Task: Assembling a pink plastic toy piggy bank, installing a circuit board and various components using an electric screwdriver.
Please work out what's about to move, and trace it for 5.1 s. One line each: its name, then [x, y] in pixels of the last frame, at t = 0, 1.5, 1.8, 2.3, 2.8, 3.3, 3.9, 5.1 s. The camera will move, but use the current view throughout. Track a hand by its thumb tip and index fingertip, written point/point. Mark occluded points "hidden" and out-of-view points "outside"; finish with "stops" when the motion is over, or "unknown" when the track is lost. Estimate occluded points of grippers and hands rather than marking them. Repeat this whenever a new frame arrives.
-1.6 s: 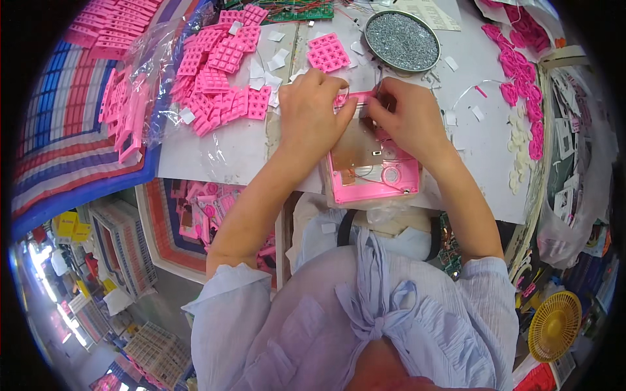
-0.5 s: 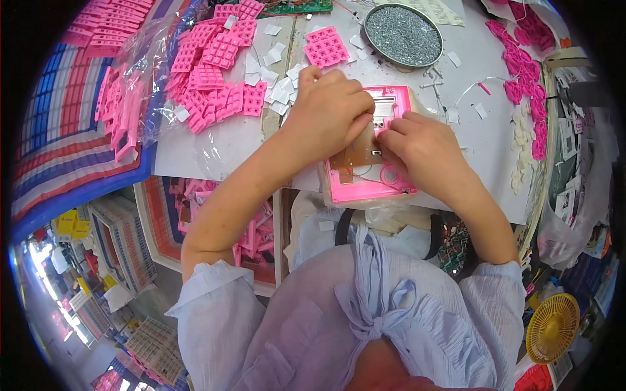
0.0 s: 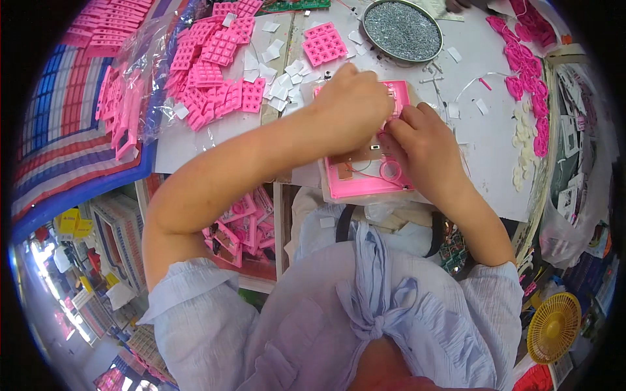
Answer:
left hand: [371, 118]/[367, 113] [371, 108]/[367, 99] [366, 82]/[361, 78] [303, 43]/[295, 40] [330, 112]/[325, 94] [345, 109]/[337, 93] [359, 116]/[352, 111] [338, 128]/[339, 122]
right hand: [387, 137]/[392, 131] [400, 140]/[381, 125] [391, 140]/[376, 117] [395, 141]/[382, 126] [374, 107]/[358, 85] [354, 102]/[345, 92] [374, 117]/[374, 104] outside

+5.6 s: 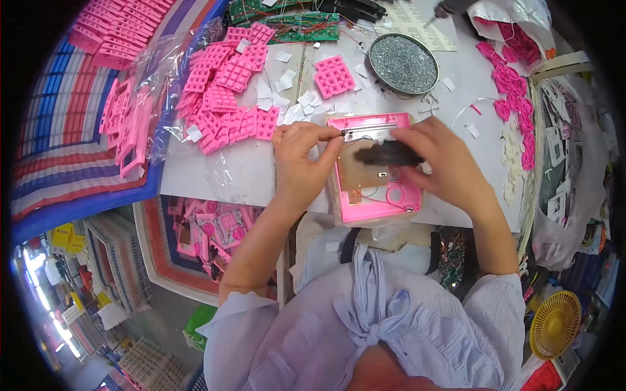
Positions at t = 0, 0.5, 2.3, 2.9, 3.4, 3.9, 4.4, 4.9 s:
black plastic roller mechanism: [391, 154] [374, 165] [380, 166] [380, 166] [384, 162] [379, 165] [370, 167] [365, 172]
gray electric screwdriver: [455, 6] [455, 6] [455, 6] [500, 43] [535, 172] [523, 170] [497, 158] [482, 180]
left hand: [339, 144]/[337, 140] [355, 158]/[362, 149] [397, 65]/[398, 65] [400, 59]/[392, 57] [387, 179]/[382, 172] [378, 180]/[368, 158] [369, 184]/[362, 158] [371, 184]/[363, 161]
right hand: [409, 165]/[398, 128] [390, 178]/[375, 146] [547, 53]/[556, 37] [494, 49]/[482, 13] [514, 199]/[500, 123] [477, 180]/[465, 121] [417, 176]/[409, 134] [366, 191]/[379, 151]

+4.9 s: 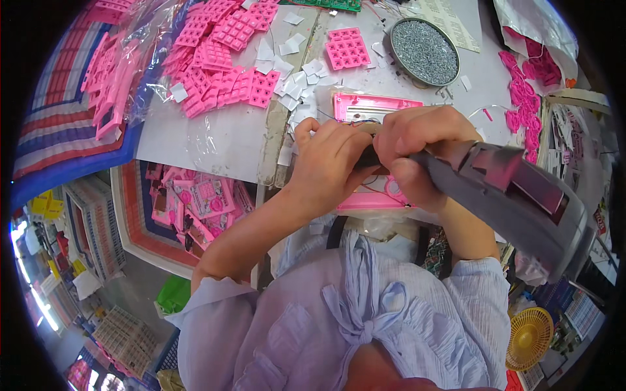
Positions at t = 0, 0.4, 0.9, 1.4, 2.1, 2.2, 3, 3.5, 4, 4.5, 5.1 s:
pink toy panel with circuit board: [378, 154] [378, 154] [378, 154] [378, 154] [378, 154] [378, 154] [378, 154] [378, 154] [363, 154] [208, 235] [197, 207]
black plastic roller mechanism: [368, 156] [382, 145] [382, 113] [379, 110] [401, 108] [401, 108] [401, 108] [401, 108] [355, 97] [190, 214] [194, 191]
gray electric screwdriver: [504, 195] [564, 45] [564, 45] [564, 45] [554, 73] [544, 68] [565, 165] [509, 75] [571, 72] stops
dark pink round knob: hidden hidden hidden hidden hidden hidden hidden hidden hidden [505, 133] [394, 159]
left hand: [372, 171]/[369, 144] [372, 168]/[365, 127] [364, 157]/[357, 109] [360, 152]/[360, 110] [415, 56]/[412, 57] [422, 52]/[414, 52] [405, 139]/[406, 129] [388, 125]/[389, 114] [334, 117]/[335, 83] [200, 221]/[194, 194] [375, 218]/[392, 179]
right hand: [390, 187]/[412, 142] [399, 164]/[391, 102] [401, 91]/[412, 85] [426, 133]/[420, 102] [523, 67]/[519, 34] [503, 56]/[502, 29] [522, 141]/[532, 104] [423, 65]/[433, 63] [499, 79]/[499, 64] [506, 122]/[508, 117] [401, 151]/[406, 148]

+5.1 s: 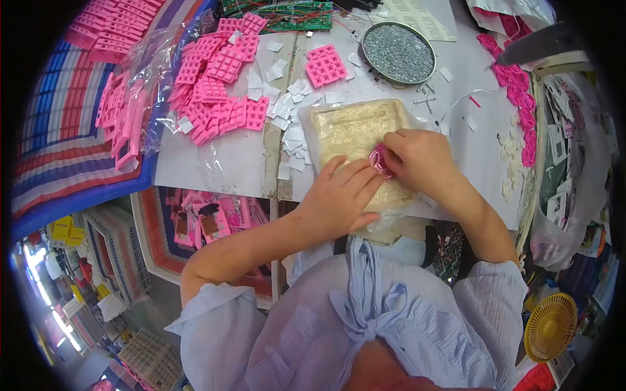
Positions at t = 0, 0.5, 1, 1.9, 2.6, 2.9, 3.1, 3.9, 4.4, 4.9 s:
pink toy panel with keypad holes: [111, 100] [111, 100] [116, 99] [430, 102] [341, 151] [360, 136] [378, 133] [361, 138] [363, 139] [356, 152]
Hello Kitty printed card: hidden hidden hidden hidden [552, 139] [569, 148] [490, 133] [315, 145] [333, 153] [347, 164]
left hand: [372, 220]/[382, 180] [139, 49]/[118, 49] [120, 112]/[111, 116] [361, 199]/[367, 161] [311, 151]/[284, 103] [324, 157]/[331, 133] [345, 152]/[362, 134] [312, 143]/[226, 91] [350, 159]/[278, 95] [353, 162]/[289, 103]
right hand: [389, 153]/[393, 150] [434, 148]/[437, 138] [484, 177]/[485, 173] [405, 161]/[404, 131] [545, 160]/[553, 148] [564, 157]/[563, 154] [497, 184]/[491, 161] [391, 169]/[369, 134] [408, 160]/[368, 128] [376, 194]/[355, 147]

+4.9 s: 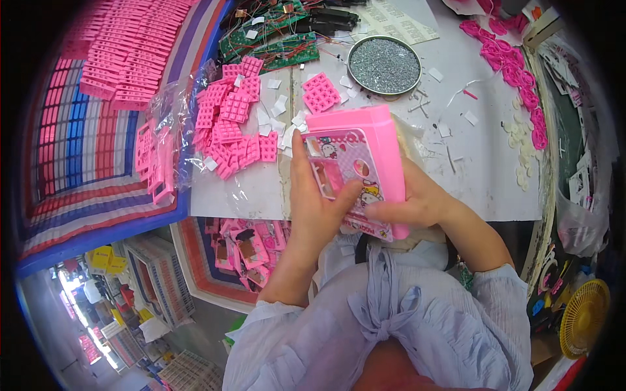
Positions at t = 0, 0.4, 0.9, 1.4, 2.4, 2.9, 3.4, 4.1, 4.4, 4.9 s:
pink toy panel with keypad holes: [357, 168] [342, 161] [347, 156] [358, 148] [368, 172] [376, 178] stops
Hello Kitty printed card: [347, 181] [341, 175] [345, 166] hidden hidden hidden hidden hidden hidden hidden
small white plastic cam disc: hidden hidden hidden hidden hidden hidden [388, 165] [389, 182] stops
left hand: [354, 178]/[293, 134] [276, 144]/[297, 136] [291, 168]/[318, 164] [306, 179]/[306, 160] [352, 219]/[360, 186] [354, 220]/[362, 190] [392, 184]/[378, 183] [374, 199]/[380, 185] stops
right hand: [371, 205]/[351, 165] [385, 217]/[364, 166] [379, 212]/[369, 162] [405, 163]/[387, 130] [398, 181]/[383, 143] [510, 126]/[512, 120] [399, 171]/[393, 159] [399, 181]/[399, 172] stops

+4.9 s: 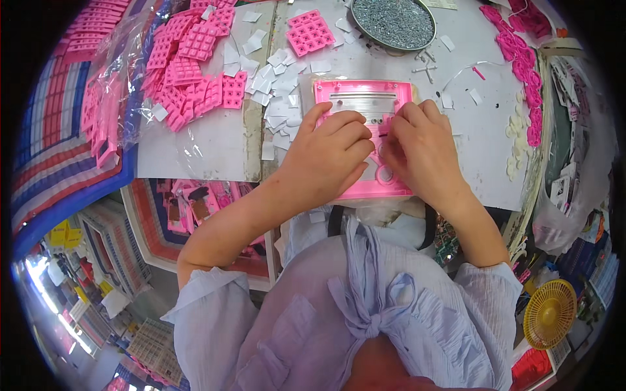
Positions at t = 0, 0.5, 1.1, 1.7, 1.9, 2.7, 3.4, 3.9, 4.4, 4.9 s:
gray electric screwdriver: hidden hidden [578, 146] [554, 190] [532, 171] [576, 82] hidden hidden hidden hidden
pink rubber keypad: [309, 32] [309, 32] [309, 32] [309, 32] [309, 32] [308, 33] [290, 56] [272, 93] [272, 103] [435, 178]
pink rubber keypad: hidden hidden hidden hidden hidden [311, 36] [302, 45] [292, 78] [328, 48] [328, 48]
left hand: [359, 165]/[369, 150] [386, 19]/[380, 19] [403, 112]/[401, 109] [384, 163]/[388, 152] [374, 166]/[381, 149] [313, 47]/[310, 32] [273, 64]/[287, 53] [256, 101]/[269, 89] [244, 118]/[261, 94] [317, 49]/[304, 39]

